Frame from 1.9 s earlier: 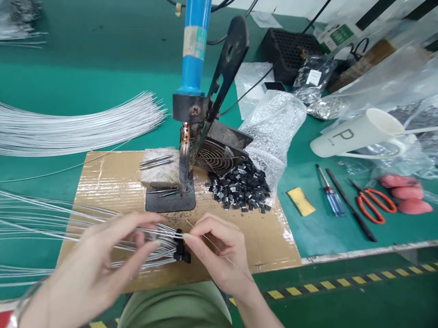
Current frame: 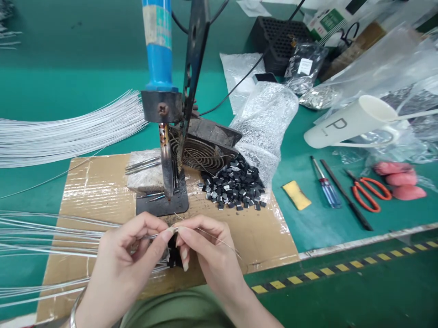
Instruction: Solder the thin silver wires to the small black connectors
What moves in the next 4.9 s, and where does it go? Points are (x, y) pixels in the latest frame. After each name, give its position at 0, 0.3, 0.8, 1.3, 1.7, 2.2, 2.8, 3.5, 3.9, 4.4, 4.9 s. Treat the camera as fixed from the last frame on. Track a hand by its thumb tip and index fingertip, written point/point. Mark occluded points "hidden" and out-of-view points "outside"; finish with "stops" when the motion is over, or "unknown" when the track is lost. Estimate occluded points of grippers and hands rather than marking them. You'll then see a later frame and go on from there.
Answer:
thin solder wire: (208, 235) (205, 232) (208, 233) (208, 232) (209, 234) (209, 234) (210, 231) (210, 231) (233, 236) (229, 255) (232, 238)
small bunch of thin silver wires: (72, 233) (72, 234) (73, 234) (73, 234) (73, 234) (72, 234) (72, 235) (75, 235) (79, 235) stops
left hand: (172, 232)/(169, 240) (173, 233)/(168, 247) (170, 230)/(170, 239) (169, 226)/(172, 234) (167, 226)/(170, 233) (166, 229)/(168, 234) (165, 230)/(168, 236) (166, 226)/(167, 229) (163, 226)/(164, 225) stops
right hand: (179, 230)/(177, 234) (180, 231)/(178, 236) (181, 224)/(177, 232) (182, 221)/(174, 224) (177, 226)/(175, 228) (179, 226)/(176, 228) (181, 226)/(177, 230) (187, 217)/(178, 220) (203, 185)/(201, 184) (206, 203)/(199, 208) (205, 190)/(201, 184)

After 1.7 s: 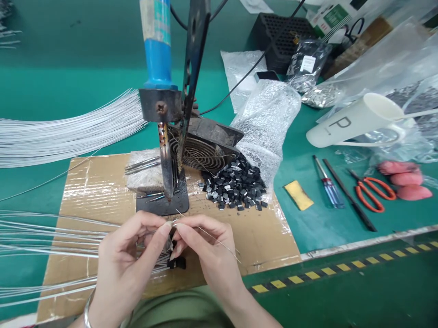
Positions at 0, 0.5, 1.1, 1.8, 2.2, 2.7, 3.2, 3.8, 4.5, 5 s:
thin solder wire: (209, 235) (209, 235) (210, 232) (211, 232) (233, 236) (230, 256) (233, 238) (234, 250) (222, 239) (219, 246)
small bunch of thin silver wires: (72, 235) (71, 235) (71, 236) (74, 236) (78, 236) (78, 234) (81, 234) (81, 232) (83, 229) (85, 228)
small black connector: hidden hidden hidden hidden hidden hidden hidden (204, 198) (183, 224) (180, 224)
left hand: (167, 226)/(171, 234) (166, 229)/(168, 235) (166, 230)/(168, 237) (166, 226)/(167, 230) (163, 226)/(165, 226) (164, 226)/(162, 230) (164, 228)/(163, 229) (165, 228)/(164, 230) (172, 231)/(173, 235) (173, 229)/(175, 236)
right hand: (177, 226)/(175, 228) (179, 227)/(176, 228) (181, 227)/(177, 231) (187, 218)/(178, 220) (204, 185)/(202, 184) (207, 203)/(200, 208) (205, 190)/(201, 184) (204, 196)/(202, 199) (185, 218)/(182, 220) (182, 223)/(178, 223)

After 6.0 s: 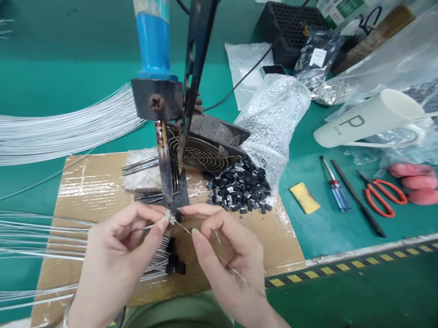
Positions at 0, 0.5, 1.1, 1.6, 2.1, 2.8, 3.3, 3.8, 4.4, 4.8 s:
thin solder wire: (220, 258) (216, 247) (217, 245) (217, 246) (216, 247) (216, 248) (216, 249) stops
small bunch of thin silver wires: (68, 232) (64, 230) (65, 229) (64, 229) (62, 230) (60, 228) stops
small black connector: (177, 217) (172, 208) stops
left hand: (166, 220)/(170, 227) (161, 211)/(163, 217) (163, 210)/(163, 214) (160, 211)/(161, 215) (160, 210)/(162, 214) (160, 212)/(163, 215) (160, 212)/(164, 216) stops
right hand: (193, 233)/(201, 250) (187, 228)/(196, 240) (187, 226)/(196, 240) (187, 226)/(197, 240) (185, 226)/(195, 238) (185, 226)/(194, 238) (184, 225)/(192, 237) stops

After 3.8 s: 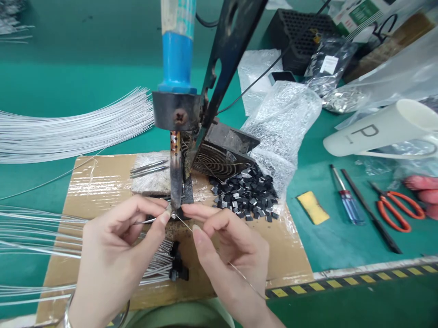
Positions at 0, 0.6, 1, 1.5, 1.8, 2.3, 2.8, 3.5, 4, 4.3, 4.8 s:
thin solder wire: (223, 258) (223, 258) (222, 260) (221, 261) (218, 264) (218, 264) (218, 265) (218, 265) (226, 263) (240, 268) (252, 259)
small black connector: (179, 212) (179, 213) (179, 213) (179, 213) (179, 214) (179, 214) (179, 215) (179, 215) (181, 216) (180, 242) (181, 246)
left hand: (166, 216)/(169, 222) (166, 217)/(170, 223) (166, 218)/(169, 222) (167, 218)/(170, 222) (167, 219)/(171, 224) (167, 219)/(170, 223) (167, 219)/(171, 223) (166, 220)/(170, 224) (166, 221)/(169, 228) (168, 233)/(174, 234) (97, 163)/(94, 161)
right hand: (189, 231)/(198, 245) (188, 231)/(197, 246) (189, 229)/(195, 244) (190, 230)/(195, 245) (188, 232)/(192, 246) (188, 233)/(191, 247) (188, 232)/(191, 246) (188, 231)/(189, 244) (201, 227)/(202, 239) (213, 213)/(209, 224) (231, 224)/(230, 233)

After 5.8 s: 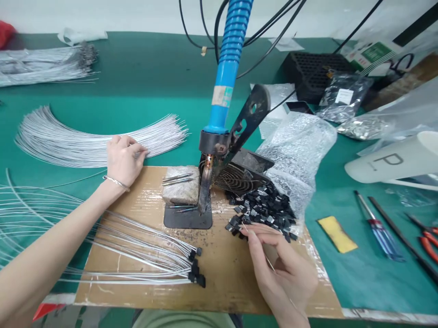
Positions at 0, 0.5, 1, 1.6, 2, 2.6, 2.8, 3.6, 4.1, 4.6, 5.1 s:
thin solder wire: (271, 266) (272, 266) (292, 290) (238, 286) (241, 284) hidden hidden (234, 257) (233, 258) (235, 255) (234, 255)
small bunch of thin silver wires: (89, 155) (67, 157) (54, 212) (99, 223) (95, 221) (111, 225) (114, 226) (120, 224) stops
left hand: (147, 150)/(146, 154) (131, 147)/(131, 148) (138, 224)/(125, 231) (160, 250)/(153, 266) (172, 256)/(177, 240) (191, 246)/(185, 268) (191, 242)/(184, 262) (193, 242)/(189, 259) stops
right hand: (251, 235)/(249, 243) (250, 234)/(248, 241) (274, 245)/(257, 252) (191, 265)/(198, 279) (199, 261)/(205, 282) (230, 239)/(208, 250) (262, 236)/(228, 246) (202, 243)/(196, 245) (202, 243)/(194, 245) (204, 242)/(200, 248) (205, 242)/(201, 246)

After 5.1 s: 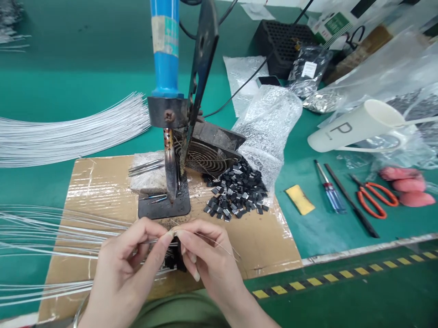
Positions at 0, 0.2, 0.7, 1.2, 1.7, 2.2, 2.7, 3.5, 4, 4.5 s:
left hand: (167, 236)/(167, 250) (166, 236)/(168, 249) (166, 234)/(169, 251) (169, 233)/(168, 245) (167, 233)/(167, 243) (166, 232)/(167, 244) (167, 237)/(168, 252) (168, 235)/(168, 242) stops

